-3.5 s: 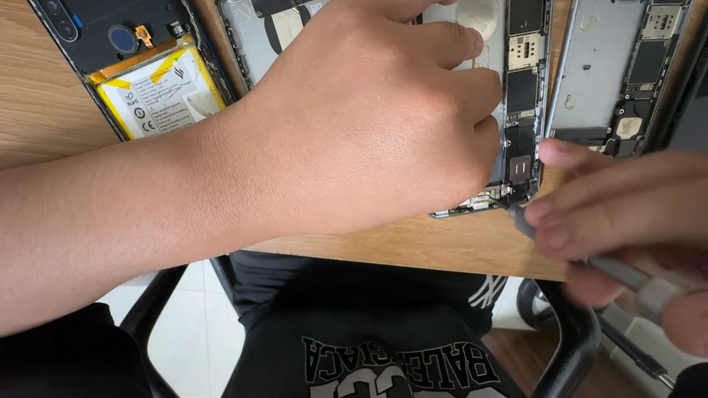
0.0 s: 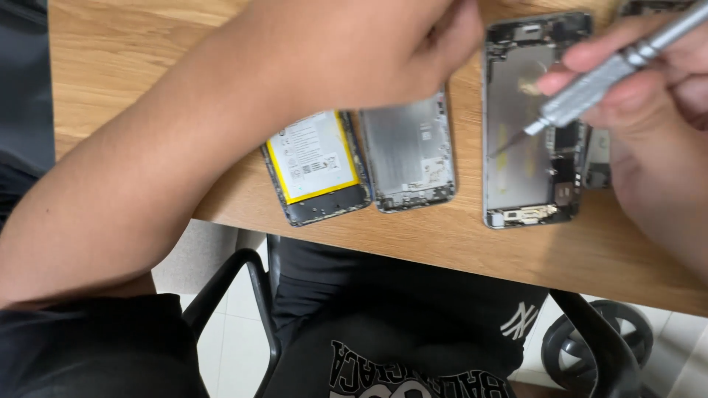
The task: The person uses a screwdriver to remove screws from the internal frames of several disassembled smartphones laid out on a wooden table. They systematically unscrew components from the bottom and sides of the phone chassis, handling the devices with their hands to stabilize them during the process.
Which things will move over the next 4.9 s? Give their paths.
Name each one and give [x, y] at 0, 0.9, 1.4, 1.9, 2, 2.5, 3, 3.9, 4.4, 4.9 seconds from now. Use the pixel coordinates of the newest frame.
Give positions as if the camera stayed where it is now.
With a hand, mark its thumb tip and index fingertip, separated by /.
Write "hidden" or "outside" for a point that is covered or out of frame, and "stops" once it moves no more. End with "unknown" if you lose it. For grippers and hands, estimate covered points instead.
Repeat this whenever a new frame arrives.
silver precision screwdriver: [614, 72] outside outside outside outside outside outside outside [654, 217] [704, 171]
large silver phone chassis with yellow glue marks: [534, 122] [532, 107] [536, 105] [541, 106] [542, 106] [548, 104] [558, 103] [577, 111] [552, 109] [545, 110]
left hand: [462, 24]/[506, 37] [605, 213]/[620, 200] [601, 220]/[610, 212] [605, 221]/[612, 209] [605, 221]/[614, 210] [608, 217]/[609, 211] [611, 216]/[615, 211] [483, 61]/[519, 92] [482, 41]/[455, 103] [509, 54]/[477, 98]
right hand: [624, 90]/[577, 68] outside/[684, 117] outside/[666, 119] outside/[667, 125] outside/[659, 133] outside/[658, 143] [693, 221]/[672, 160] outside [664, 200]/[624, 169] outside/[704, 202]

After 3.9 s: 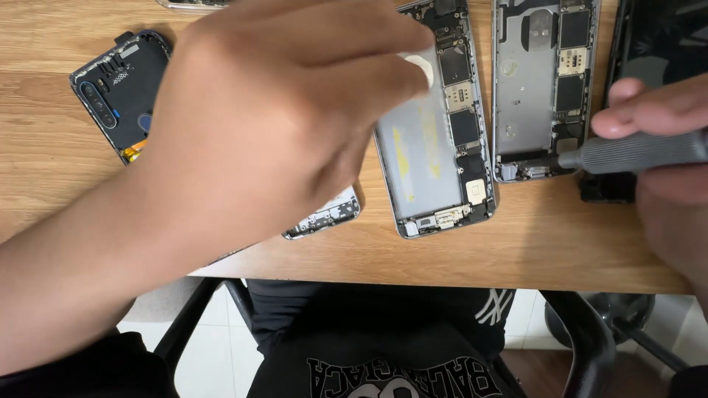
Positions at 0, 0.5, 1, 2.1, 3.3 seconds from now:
silver precision screwdriver: [662, 150] [597, 192] [640, 137] [636, 159] [635, 158]
large silver phone chassis with yellow glue marks: [435, 119] [428, 112] [425, 112] [432, 157] [441, 176]
left hand: [323, 78]/[368, 107] [341, 49]/[321, 122] [367, 60]/[350, 111] [428, 248]/[398, 240] [393, 329]/[383, 306]
right hand: [677, 167]/[652, 131] [607, 172]/[562, 145] [679, 177]/[644, 171] [634, 161]/[624, 167] [641, 177]/[632, 142]

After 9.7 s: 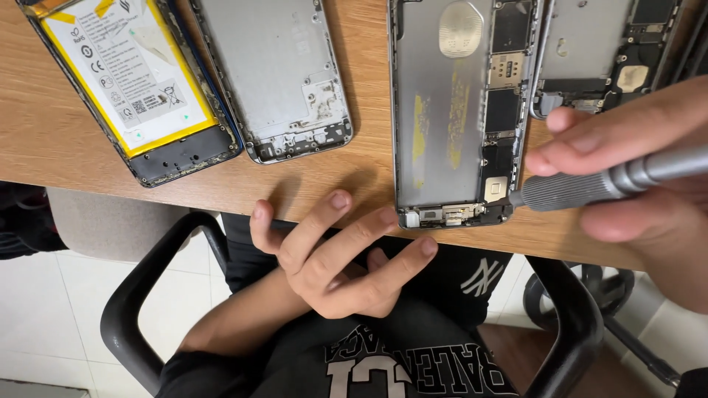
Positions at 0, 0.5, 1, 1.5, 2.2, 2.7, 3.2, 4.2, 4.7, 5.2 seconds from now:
silver precision screwdriver: [619, 180] [618, 208] [632, 241] [595, 276] [600, 281] [600, 283] [602, 283] [604, 284] [607, 284] [628, 296]
left hand: [382, 237]/[433, 246] [478, 239]/[464, 219] [302, 111]/[306, 113] [303, 128]/[304, 101] [313, 229]/[383, 176] [305, 232]/[383, 174] [307, 233]/[384, 175] [304, 228]/[383, 175] stops
right hand: [574, 215]/[580, 162] [593, 243]/[563, 174] [593, 245]/[602, 215] [566, 304]/[554, 244] [635, 255]/[569, 198] [602, 271]/[560, 211] [620, 266]/[565, 197] [590, 260]/[570, 249] [591, 270]/[567, 241] [602, 279]/[549, 215]

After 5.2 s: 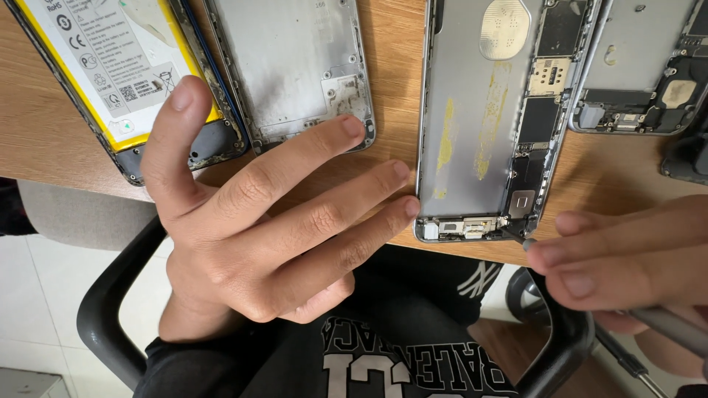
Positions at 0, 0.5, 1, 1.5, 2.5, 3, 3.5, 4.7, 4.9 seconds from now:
silver precision screwdriver: [636, 310] [641, 309] [642, 305] [641, 307] [610, 272] [610, 275] [609, 277] [624, 247] [625, 248]
right hand: [609, 291]/[559, 223] [647, 279]/[578, 236] [645, 271]/[583, 228] [643, 301]/[583, 266] [539, 284]/[573, 256] [560, 265]/[540, 250] [672, 354]/[579, 226] outside/[558, 222] outside/[553, 226]

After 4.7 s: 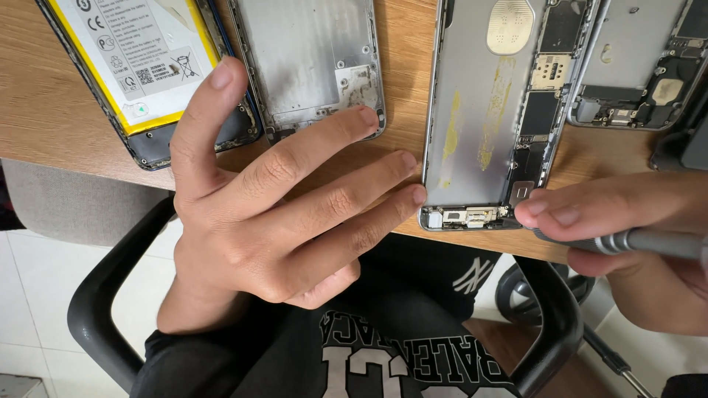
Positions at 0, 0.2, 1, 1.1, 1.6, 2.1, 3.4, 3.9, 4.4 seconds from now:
silver precision screwdriver: [611, 242] [612, 243] [609, 242] [608, 196] [581, 131] [605, 220] [608, 220] [605, 229] [600, 246]
left hand: [344, 231]/[420, 180] [344, 231]/[420, 180] [345, 234]/[420, 180] [365, 254]/[435, 189] [470, 227]/[477, 216] [469, 222]/[480, 210] [464, 225]/[478, 212] [467, 223]/[482, 211] [459, 229]/[479, 213]
right hand: [697, 274]/[549, 219] [695, 275]/[543, 223] [700, 277]/[548, 239] [627, 246]/[552, 220] [549, 158]/[523, 138] [646, 241]/[623, 205] [556, 221]/[518, 212] unknown

